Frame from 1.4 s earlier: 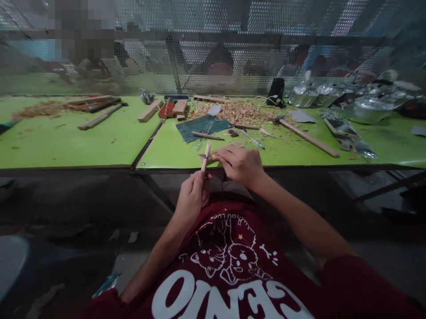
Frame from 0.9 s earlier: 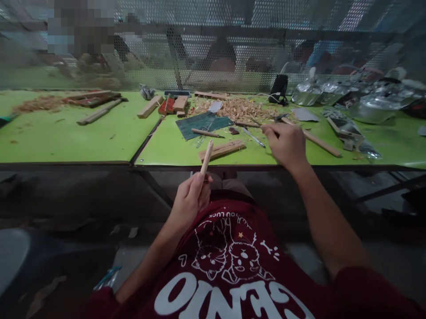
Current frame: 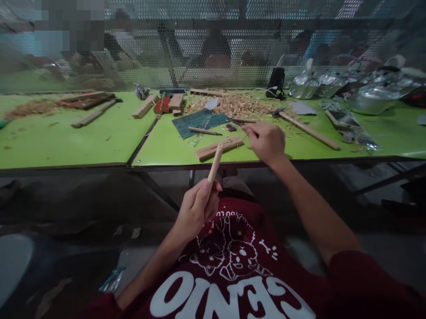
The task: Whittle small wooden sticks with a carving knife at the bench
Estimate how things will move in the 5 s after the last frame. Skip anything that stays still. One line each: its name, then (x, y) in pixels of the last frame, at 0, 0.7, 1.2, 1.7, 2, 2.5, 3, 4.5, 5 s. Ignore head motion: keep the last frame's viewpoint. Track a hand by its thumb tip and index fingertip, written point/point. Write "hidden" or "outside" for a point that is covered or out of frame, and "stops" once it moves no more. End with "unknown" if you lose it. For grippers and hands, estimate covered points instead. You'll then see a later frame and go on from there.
small whittled wooden stick: (212, 173) (217, 177) (210, 176) (218, 183) (222, 188) (218, 184) (220, 186) (213, 184) (209, 184)
carving knife: (245, 128) (239, 136) (228, 161) (239, 160) (245, 160) (319, 133) (245, 165) (226, 186) (222, 182)
left hand: (210, 179)/(222, 189) (212, 185)/(225, 195) (220, 184)/(216, 179) (220, 187)/(223, 189) (224, 193)/(225, 197) (219, 184)/(216, 202) (224, 190)/(226, 190) (227, 185)/(221, 195) (216, 187)/(215, 199)
right hand: (243, 128)/(240, 132) (238, 136)/(239, 139) (228, 163)/(224, 164) (231, 163)/(228, 159) (230, 167)/(227, 169) (310, 135)/(309, 122) (230, 175)/(234, 177) (212, 193)/(222, 186) (207, 199)/(204, 175)

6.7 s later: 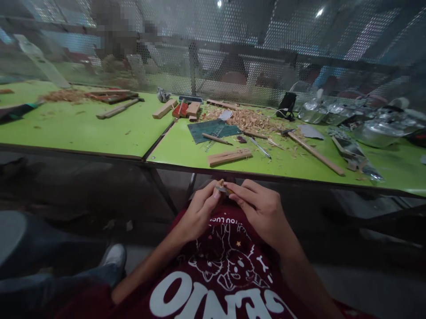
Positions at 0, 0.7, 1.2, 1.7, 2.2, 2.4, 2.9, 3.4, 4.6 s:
small whittled wooden stick: (220, 186) (214, 186) (211, 185) (211, 183) (215, 184) (215, 185) (215, 185) (214, 182) (217, 185)
left hand: (221, 189)/(221, 202) (216, 189)/(209, 202) (212, 188)/(207, 200) (213, 186)/(206, 201) (216, 189)/(211, 203) (217, 188)/(213, 200) (215, 190)/(211, 199) (214, 188)/(214, 200) (217, 188)/(211, 205)
right hand: (231, 195)/(221, 184) (227, 193)/(216, 187) (223, 192)/(216, 189) (222, 191)/(215, 187) (226, 191)/(220, 186) (227, 192)/(220, 188) (224, 193)/(217, 189) stops

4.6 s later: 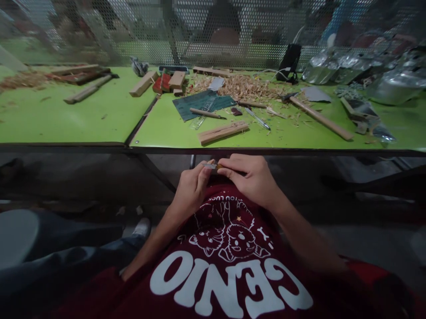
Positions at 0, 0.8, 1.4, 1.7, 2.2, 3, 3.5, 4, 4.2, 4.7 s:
carving knife: (218, 167) (219, 164) (215, 157) (238, 140) (220, 164) (216, 163) (218, 163) (219, 164) (219, 163) (217, 166)
left hand: (210, 167)/(207, 185) (215, 166)/(207, 182) (211, 158)/(207, 178) (207, 157)/(208, 178) (208, 163)/(215, 178) (208, 160)/(207, 179) (209, 160)/(208, 180) (208, 162)/(207, 185) (210, 162)/(207, 187) (208, 164)/(212, 180)
right hand: (219, 168)/(214, 166) (221, 166)/(216, 164) (221, 157)/(216, 151) (239, 143)/(234, 140) (220, 168)/(217, 165) (215, 166)/(215, 164) (216, 165)/(217, 162) (216, 167)/(218, 166) (217, 166)/(219, 166) (216, 170)/(217, 168)

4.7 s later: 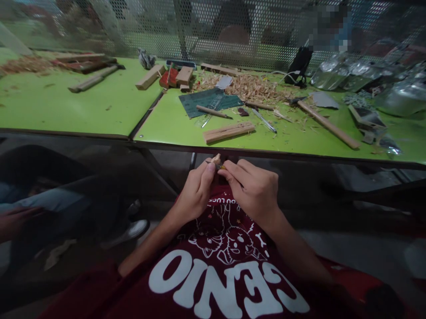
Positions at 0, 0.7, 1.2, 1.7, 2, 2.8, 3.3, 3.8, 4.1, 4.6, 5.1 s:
small whittled wooden stick: (216, 160) (216, 159) (215, 159) (216, 155) (216, 156) (214, 154) (211, 180) (216, 163) (219, 162) (218, 162) (215, 159)
carving knife: (222, 167) (223, 164) (222, 166) (223, 163) (224, 163) (223, 162) (245, 150) (225, 165) (226, 165) (225, 168) (222, 165)
left hand: (214, 164)/(216, 180) (215, 160)/(212, 180) (213, 162)/(215, 179) (214, 159)/(211, 177) (215, 158)/(210, 177) (215, 156)/(206, 175) (215, 163)/(221, 175) (218, 163)/(218, 174) (219, 164)/(217, 177) (218, 163)/(215, 177) (215, 161)/(212, 174)
right hand: (221, 170)/(222, 169) (221, 166)/(224, 166) (221, 169)/(222, 167) (222, 166)/(224, 164) (222, 165)/(225, 162) (225, 161)/(227, 159) (245, 153)/(238, 155) (228, 170)/(218, 161) (230, 169)/(220, 162) (227, 170)/(218, 164) (223, 167)/(217, 163)

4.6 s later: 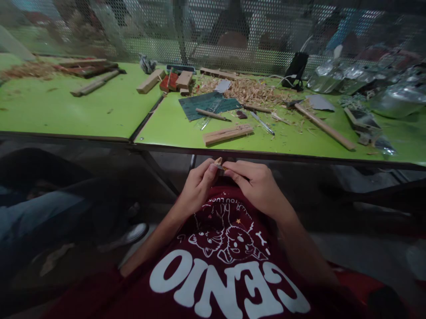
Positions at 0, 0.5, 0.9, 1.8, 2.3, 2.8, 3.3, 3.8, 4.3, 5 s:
small whittled wooden stick: (218, 164) (214, 161) (211, 161) (211, 172) (218, 169) (229, 137) (231, 130) (232, 139) stops
carving knife: (224, 169) (221, 166) (218, 166) (233, 151) (230, 163) (245, 135) (247, 130) (245, 138) (253, 132) (247, 134)
left hand: (217, 165)/(215, 179) (214, 163)/(212, 175) (212, 163)/(210, 175) (212, 157)/(218, 178) (221, 167)/(230, 167) (235, 139)/(240, 144) (232, 130)/(232, 133) (231, 136)/(227, 140) (233, 135)/(226, 137) (234, 136)/(226, 142)
right hand: (226, 171)/(218, 166) (222, 169)/(216, 165) (219, 168)/(214, 165) (237, 156)/(230, 148) (236, 166)/(226, 163) (246, 140)/(240, 141) (245, 128)/(244, 143) (247, 138)/(246, 142) (250, 134)/(256, 145) (245, 138)/(248, 148)

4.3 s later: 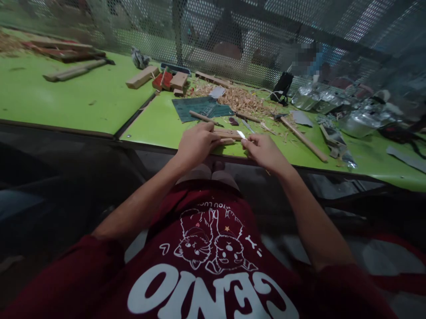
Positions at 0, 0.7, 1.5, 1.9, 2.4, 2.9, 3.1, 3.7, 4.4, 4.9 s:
long flat wooden block: (224, 135) (224, 135) (224, 135) (224, 135) (216, 128) stops
right hand: (241, 141)/(246, 151) (236, 144)/(238, 154) (235, 146)/(237, 152) (234, 147)/(236, 152) (236, 146)/(237, 150) (235, 146)/(237, 148) (232, 146)/(235, 147) (250, 138)/(249, 144) unknown

